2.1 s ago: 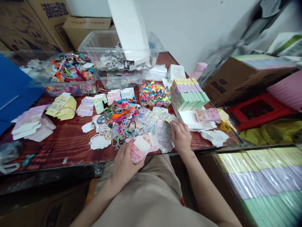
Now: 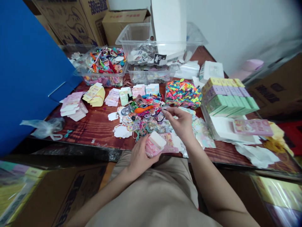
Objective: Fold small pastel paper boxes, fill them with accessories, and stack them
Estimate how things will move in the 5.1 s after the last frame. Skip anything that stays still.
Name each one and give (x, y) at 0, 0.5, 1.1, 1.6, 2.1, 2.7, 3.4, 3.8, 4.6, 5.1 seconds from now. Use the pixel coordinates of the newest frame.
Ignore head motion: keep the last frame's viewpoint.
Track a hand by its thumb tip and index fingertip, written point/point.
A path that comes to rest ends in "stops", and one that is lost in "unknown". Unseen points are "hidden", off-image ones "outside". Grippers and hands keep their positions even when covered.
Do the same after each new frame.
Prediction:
pink paper box: (154, 145) (152, 145) (151, 144) (153, 145) (155, 137) (151, 139) (154, 147) (154, 148) (167, 139) (236, 127)
black hair tie: (160, 115) (157, 136) hidden hidden hidden hidden hidden hidden hidden hidden
left hand: (157, 152)/(150, 135) (158, 150)/(149, 133) (155, 148)/(147, 133) (155, 150)/(148, 133) (159, 143)/(150, 128) (157, 142)/(145, 127) (146, 137)/(147, 132) (147, 137)/(148, 132) (162, 136)/(163, 133) (161, 147)/(166, 136)
right hand: (163, 111)/(164, 113) (161, 132)/(161, 133) (181, 95)/(181, 96) (179, 92)/(182, 94) (163, 115)/(164, 120) (156, 141)/(150, 134) (158, 141)/(151, 136) (158, 139)/(154, 134) (201, 132)/(193, 124) (216, 131)/(216, 123)

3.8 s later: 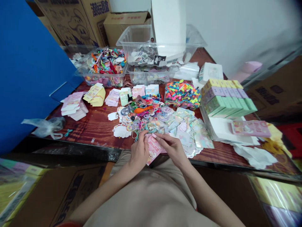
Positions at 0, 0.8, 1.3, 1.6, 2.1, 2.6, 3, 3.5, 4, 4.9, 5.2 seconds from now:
pink paper box: (154, 148) (170, 140) (238, 129) stops
pink paper box: hidden hidden (167, 142) (162, 142) (162, 156) (164, 154) (163, 155) (157, 157) (158, 159) (119, 156) (95, 144)
left hand: (146, 137)/(148, 132) (161, 136)/(163, 133) (161, 147)/(165, 136) (157, 143)/(165, 135) (171, 163)/(171, 161) (171, 166)/(168, 152) (166, 152)/(163, 140) (151, 139)/(152, 136) (153, 143)/(155, 138) (119, 141)/(115, 136) (97, 137)/(95, 135)
right hand: (157, 138)/(153, 134) (200, 132)/(192, 124) (215, 132)/(215, 124) (165, 141)/(165, 132) (169, 156)/(160, 151) (179, 146)/(168, 136) (165, 147)/(164, 139) (162, 147)/(156, 141) (164, 149)/(159, 142) (130, 163)/(120, 154) (119, 136)/(120, 129)

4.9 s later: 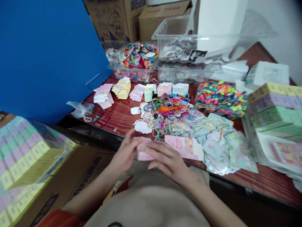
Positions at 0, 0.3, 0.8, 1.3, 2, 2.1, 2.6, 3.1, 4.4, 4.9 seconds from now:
pink paper box: (145, 149) (121, 133) (127, 137) (139, 137) (171, 149) (171, 147) (167, 144) (164, 144) (169, 150) (169, 156)
small white sticker: hidden (139, 126) (140, 125) (155, 120) (181, 153) hidden hidden hidden hidden hidden
holographic sticker packet: hidden hidden hidden hidden hidden hidden hidden hidden (221, 154) (217, 144)
left hand: (142, 135)/(137, 129) (122, 127)/(118, 124) (125, 125)/(125, 126) (147, 139)/(137, 130) (173, 159)/(170, 138) (174, 158)/(169, 137) (171, 156)/(164, 135) (169, 156)/(162, 135) (172, 162)/(171, 137) (173, 169)/(172, 142)
right hand: (152, 160)/(145, 147) (139, 130)/(141, 123) (140, 128)/(140, 125) (157, 120)/(158, 123) (182, 154)/(177, 147) (195, 154)/(191, 149) (187, 192)/(186, 190) (189, 178)/(187, 181) (227, 161)/(219, 154) (215, 143)/(217, 135)

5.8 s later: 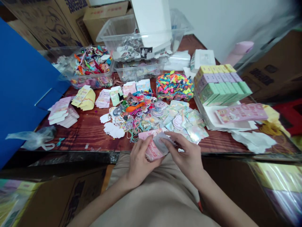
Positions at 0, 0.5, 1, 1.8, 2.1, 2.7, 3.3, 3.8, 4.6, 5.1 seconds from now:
pink paper box: (154, 149) (141, 150) (133, 141) (139, 141) (140, 141) (139, 144) (138, 139) (142, 139) (140, 137) (143, 138)
holographic sticker packet: (162, 142) (143, 143) hidden hidden hidden hidden hidden hidden hidden hidden
small dark green trinket: hidden hidden hidden hidden hidden hidden (169, 85) (141, 130) hidden hidden
left hand: (159, 155)/(153, 135) (144, 153)/(138, 135) (132, 146)/(126, 132) (144, 146)/(133, 132) (143, 148)/(133, 132) (142, 149)/(134, 135) (144, 146)/(130, 130) (149, 144)/(136, 129) (145, 142)/(134, 129) (147, 144)/(136, 130)
right hand: (164, 141)/(163, 135) (145, 144)/(140, 143) (146, 120)/(147, 123) (139, 141)/(136, 138) (154, 123)/(153, 124) (174, 88)/(173, 88) (164, 84)/(170, 90) (142, 133)/(145, 137) (168, 89)/(168, 88) (168, 89)/(165, 89)

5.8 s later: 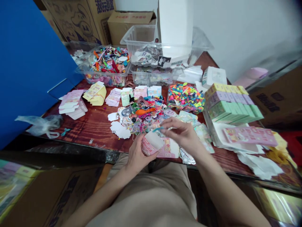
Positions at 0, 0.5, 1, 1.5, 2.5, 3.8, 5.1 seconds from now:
pink paper box: (151, 144) (145, 153) (150, 154) (156, 158) (158, 159) (156, 158) (239, 134)
left hand: (156, 150)/(146, 134) (154, 160)/(137, 141) (158, 173)/(141, 142) (152, 147)/(155, 143) (151, 150)/(153, 141) (149, 147)/(153, 140) (159, 147)/(160, 139)
right hand: (161, 130)/(160, 130) (156, 163)/(152, 148) (157, 159)/(152, 147) (164, 148)/(156, 145) (162, 151)/(161, 149) (163, 160)/(158, 146) (171, 148)/(171, 140)

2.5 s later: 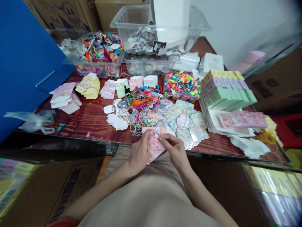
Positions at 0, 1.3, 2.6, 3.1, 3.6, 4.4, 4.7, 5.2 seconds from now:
pink paper box: (155, 147) (154, 146) (233, 119) stops
pink paper box: (160, 131) (160, 131) (162, 134) (161, 138) (166, 137) (165, 139) (162, 141) (162, 145)
left hand: (148, 139)/(150, 131) (146, 136)/(150, 130) (156, 135)/(157, 128) (165, 136)/(158, 135) (164, 147)/(161, 136) (167, 135)/(163, 120) (158, 124)/(157, 120) (157, 130)/(158, 124)
right hand: (159, 139)/(158, 137) (160, 147)/(155, 135) (168, 136)/(168, 128) (168, 133)/(165, 131) (177, 132)/(180, 123) (170, 131)/(169, 125) (171, 131)/(163, 125) (167, 132)/(164, 127)

